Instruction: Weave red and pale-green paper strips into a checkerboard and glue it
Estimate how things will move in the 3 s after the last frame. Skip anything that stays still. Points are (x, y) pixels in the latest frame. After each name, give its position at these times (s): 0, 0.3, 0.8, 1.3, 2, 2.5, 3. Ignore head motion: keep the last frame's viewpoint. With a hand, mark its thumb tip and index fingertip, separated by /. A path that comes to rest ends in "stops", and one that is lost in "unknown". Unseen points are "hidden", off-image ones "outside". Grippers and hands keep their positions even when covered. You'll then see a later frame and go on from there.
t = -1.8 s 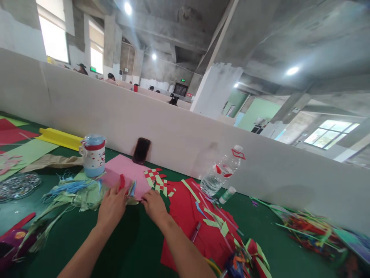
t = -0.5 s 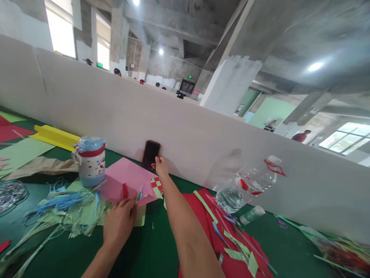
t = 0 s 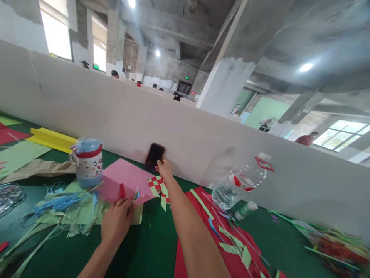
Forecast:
blue and white lidded mug: (88, 162) (88, 162) (88, 162) (88, 158) (92, 140) (94, 144) (97, 149)
pink paper sheet: (124, 180) (124, 180) (124, 180) (128, 185) (128, 186) (125, 188) (133, 222)
bunch of red, blue and green raffia: (128, 193) (128, 193) (128, 197) (125, 208) (125, 208) (125, 208) (123, 204)
left hand: (130, 204)/(131, 204) (129, 203)/(131, 203) (132, 201)/(129, 191) (95, 165)/(80, 162) (101, 144)/(90, 142) unknown
right hand: (154, 160)/(156, 160) (160, 163)/(163, 161) (130, 228)/(128, 221) (131, 225)/(127, 220) (129, 226)/(126, 214) (131, 225)/(127, 223) (130, 215)/(126, 218)

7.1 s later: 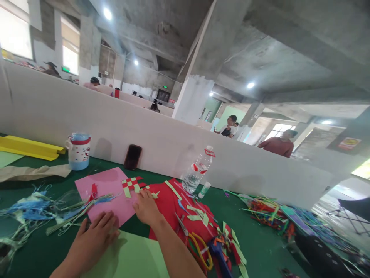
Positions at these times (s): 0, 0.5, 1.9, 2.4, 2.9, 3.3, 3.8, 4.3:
pale-green paper sheet: (132, 258) (139, 259) hidden (112, 235) stops
larger red-green woven paper piece: (131, 185) (131, 185) (131, 185) (131, 185) (129, 185) (127, 187) (119, 186) (116, 187)
smaller red-green woven paper piece: (150, 192) (148, 193) (148, 193) (148, 193) (148, 193) (146, 194) (146, 195) (132, 190)
right hand: (133, 205)/(134, 197) (173, 188)/(174, 188) unknown

